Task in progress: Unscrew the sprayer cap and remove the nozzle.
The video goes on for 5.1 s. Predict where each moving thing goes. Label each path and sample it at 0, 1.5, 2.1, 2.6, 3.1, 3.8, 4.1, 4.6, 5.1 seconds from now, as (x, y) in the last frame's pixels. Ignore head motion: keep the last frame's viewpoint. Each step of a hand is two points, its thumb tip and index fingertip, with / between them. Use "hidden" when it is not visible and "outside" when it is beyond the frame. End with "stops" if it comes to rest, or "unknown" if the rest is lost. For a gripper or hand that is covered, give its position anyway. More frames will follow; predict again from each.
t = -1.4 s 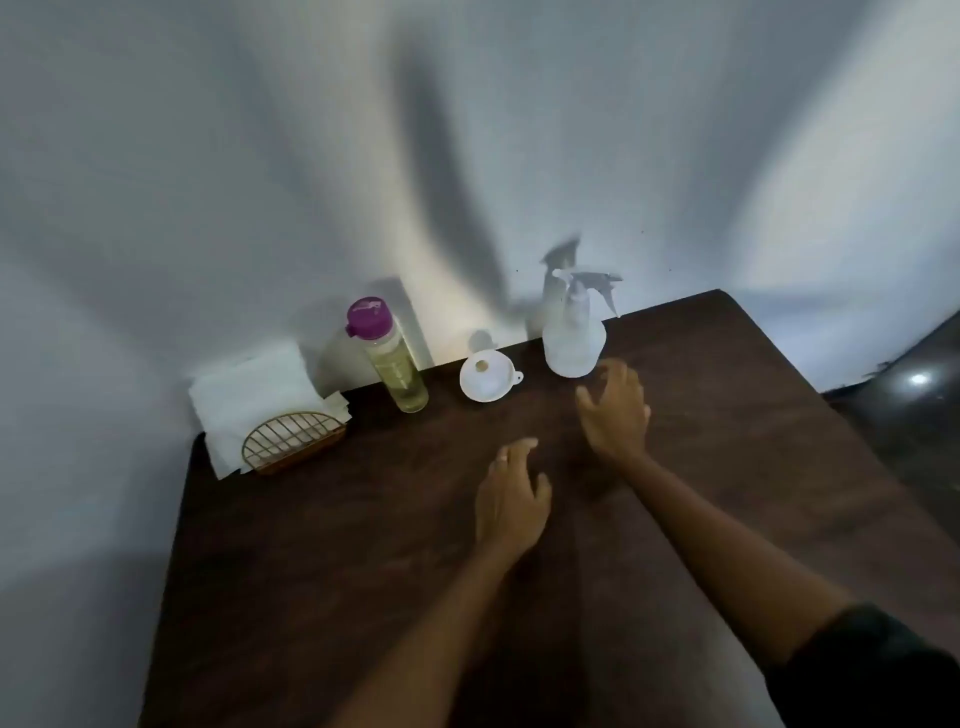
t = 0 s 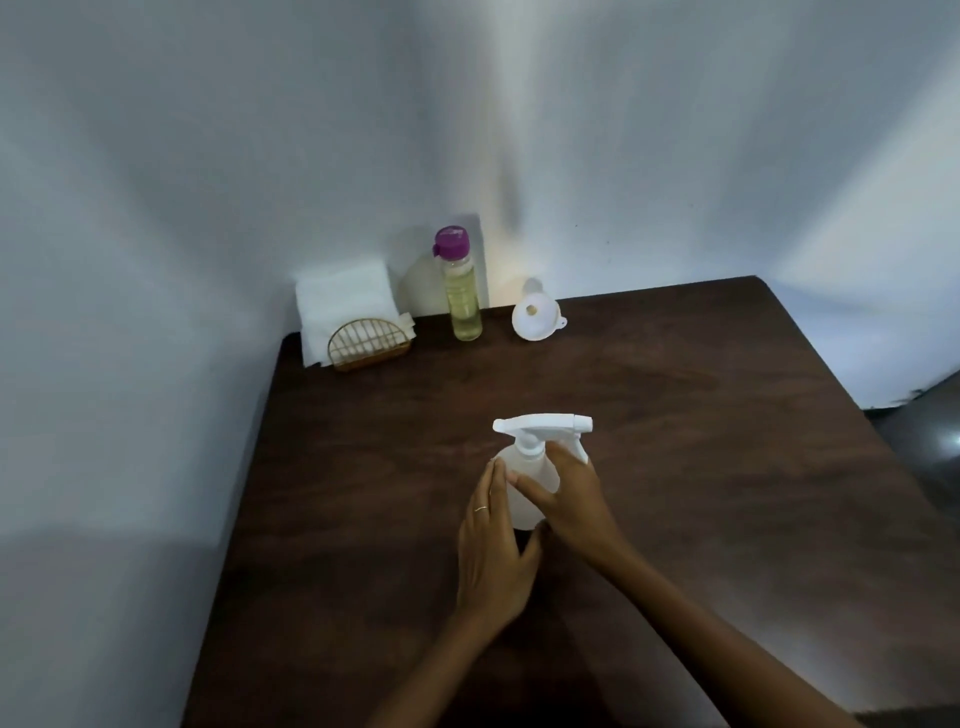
white spray bottle body: (528, 486) (499, 560) (501, 559) (500, 555) (498, 554) (498, 553) (501, 548) stops
white trigger nozzle with tube: (540, 429) (506, 515) (508, 505) (508, 502) (507, 500) (503, 491) (521, 465) (587, 363) (678, 338)
left hand: (546, 520)/(497, 455) (523, 580)/(480, 520) (528, 580)/(475, 517) stops
right hand: (509, 470)/(520, 443) (486, 538)/(494, 513) (515, 536)/(509, 512) (508, 534)/(514, 509) (476, 529)/(508, 496) (479, 526)/(507, 498) (493, 500)/(506, 483) (530, 402)/(551, 375) (626, 354)/(628, 351)

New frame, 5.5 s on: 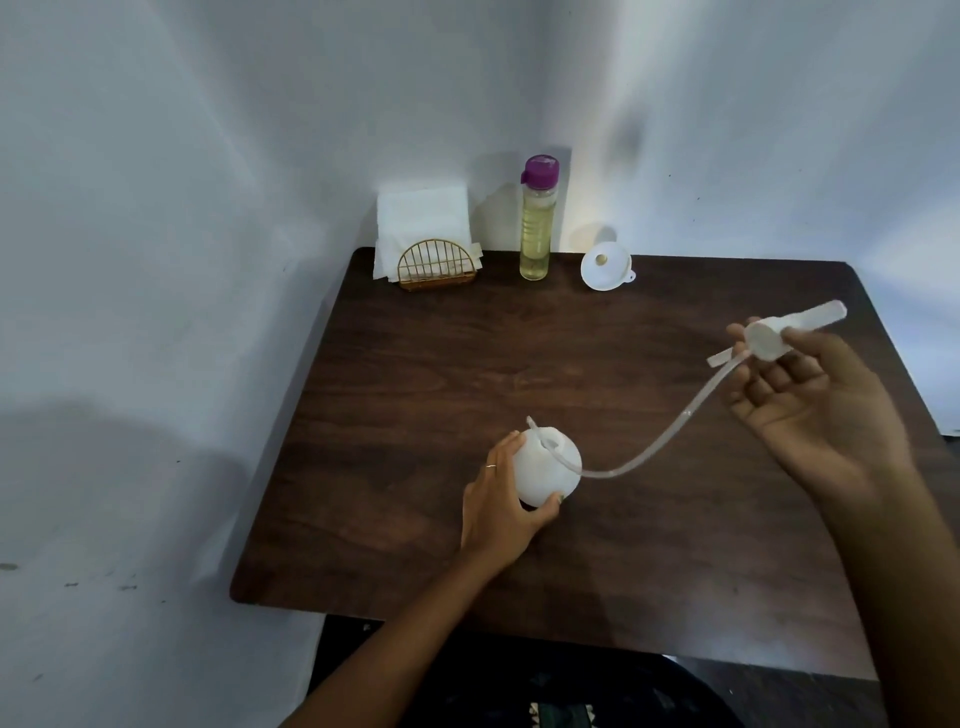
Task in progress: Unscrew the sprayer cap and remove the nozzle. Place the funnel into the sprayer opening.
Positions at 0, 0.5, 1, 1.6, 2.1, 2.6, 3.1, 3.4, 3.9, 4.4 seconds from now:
white trigger nozzle with tube: (780, 332) (648, 431) (610, 435) (606, 443) stops
white funnel: (606, 266) (606, 266) (606, 266) (606, 266) (606, 266) (606, 266) (605, 277) (608, 307) (583, 372) (570, 417)
left hand: (560, 499)/(522, 433) (560, 496)/(522, 432) (560, 497)/(522, 432) (560, 494)/(522, 427) (514, 373)/(508, 354) (597, 293)/(564, 267) (591, 300)/(575, 267) (581, 339)/(572, 290) (551, 438)/(553, 416) (550, 450)/(530, 423)
right hand: (778, 334)/(756, 320) (669, 452)/(635, 438) (627, 469)/(607, 455) (645, 453)/(638, 457) (662, 331)/(649, 331) (612, 287)/(635, 253) (621, 291)/(627, 258) (640, 306)/(638, 274) (623, 357)/(609, 322) (607, 397)/(591, 367)

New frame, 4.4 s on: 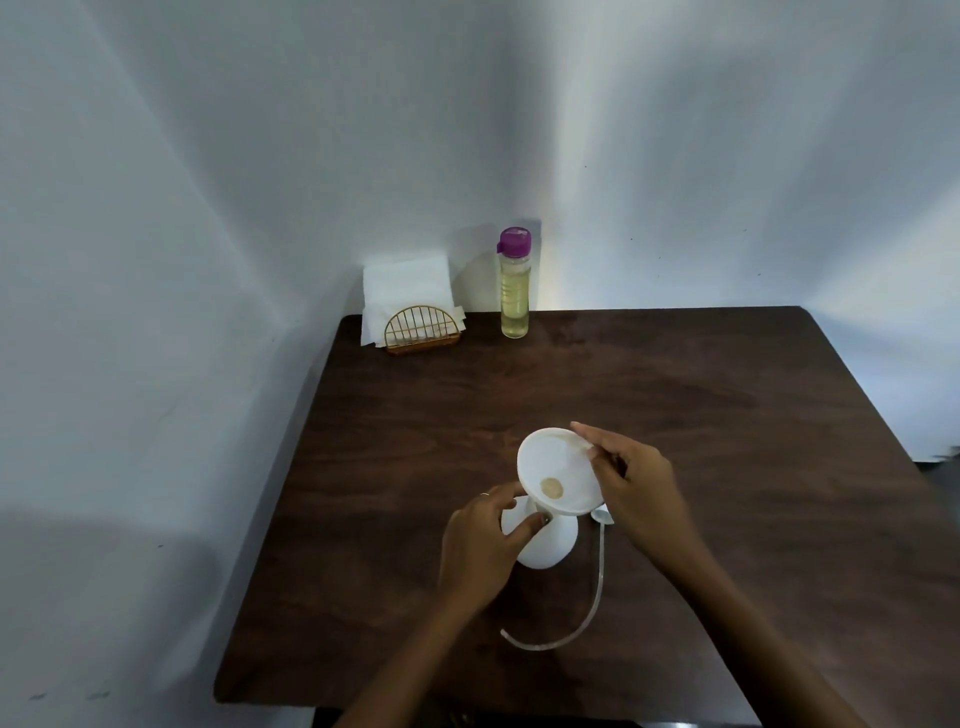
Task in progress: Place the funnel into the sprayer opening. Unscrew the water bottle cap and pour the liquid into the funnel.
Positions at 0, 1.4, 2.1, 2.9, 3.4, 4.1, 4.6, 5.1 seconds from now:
clear water bottle: (514, 296) (514, 296) (515, 295) (537, 325) (564, 325) (573, 340) (577, 337) (572, 345)
purple bottle cap: (514, 242) (514, 242) (514, 240) (541, 254) (601, 198) (630, 215) (630, 234) (625, 242)
left hand: (545, 506)/(523, 480) (489, 512)/(471, 474) (532, 328)/(491, 295) (563, 337)/(540, 307) (615, 318)/(573, 296) (620, 341)/(582, 318) (628, 339)/(584, 311) (623, 347)/(581, 321)
right hand: (595, 450)/(577, 421) (602, 402)/(589, 404) (503, 291)/(528, 263) (515, 305)/(537, 272) (561, 223)/(599, 224) (582, 254)/(555, 226) (547, 242)/(557, 217) (560, 249)/(573, 226)

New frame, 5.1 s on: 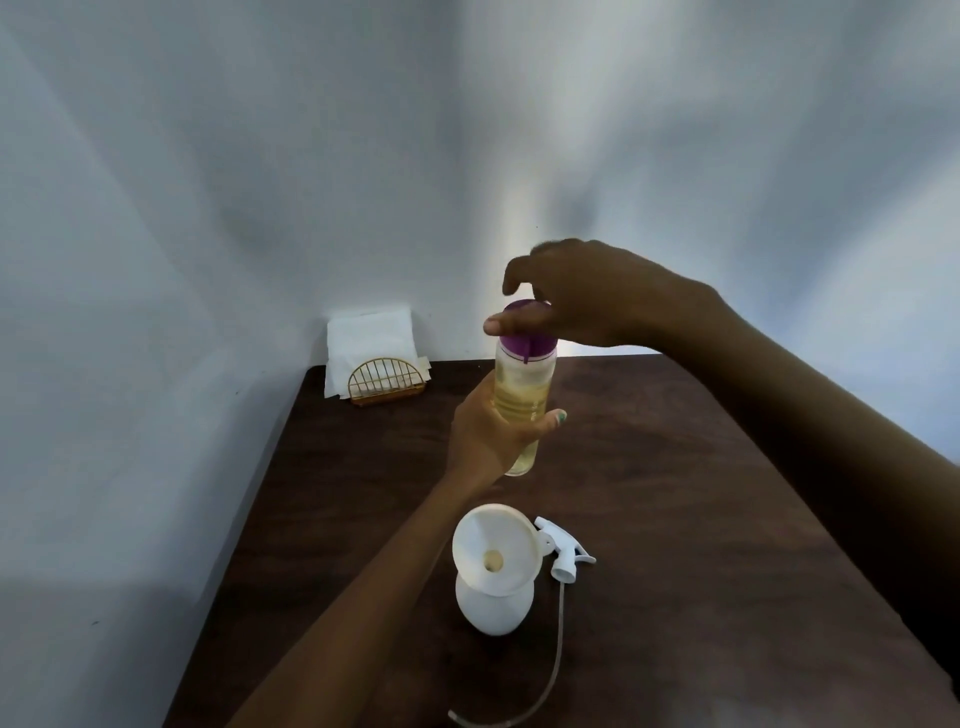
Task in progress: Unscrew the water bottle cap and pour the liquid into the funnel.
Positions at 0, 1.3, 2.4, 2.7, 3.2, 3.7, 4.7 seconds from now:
clear water bottle: (521, 404) (516, 411) (507, 412) (509, 412) (526, 404) (549, 415) (546, 510)
purple bottle cap: (528, 329) (538, 318) (617, 593) (616, 602) stops
left hand: (564, 409)/(526, 381) (559, 426)/(523, 394) (548, 428)/(517, 405) (552, 430)/(517, 408) (557, 405)/(541, 399) (568, 481)/(551, 415) (453, 517)/(471, 563)
right hand: (483, 325)/(503, 298) (524, 348)/(504, 295) (599, 620)/(619, 572) (590, 595)/(619, 543) (494, 422)/(504, 376) (516, 431)/(518, 393) (538, 541)/(553, 500)

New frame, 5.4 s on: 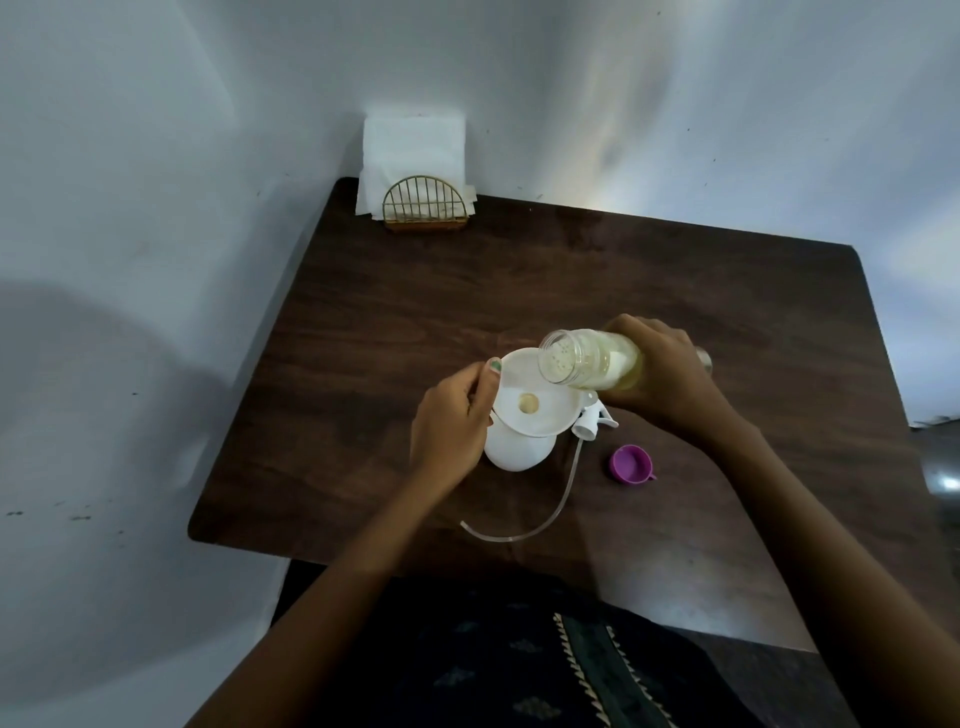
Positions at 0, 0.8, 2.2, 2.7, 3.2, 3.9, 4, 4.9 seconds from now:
clear water bottle: (622, 360) (633, 357) (638, 357) stops
right hand: (590, 392)/(601, 347) (600, 388)/(607, 341) (604, 389)/(614, 340) stops

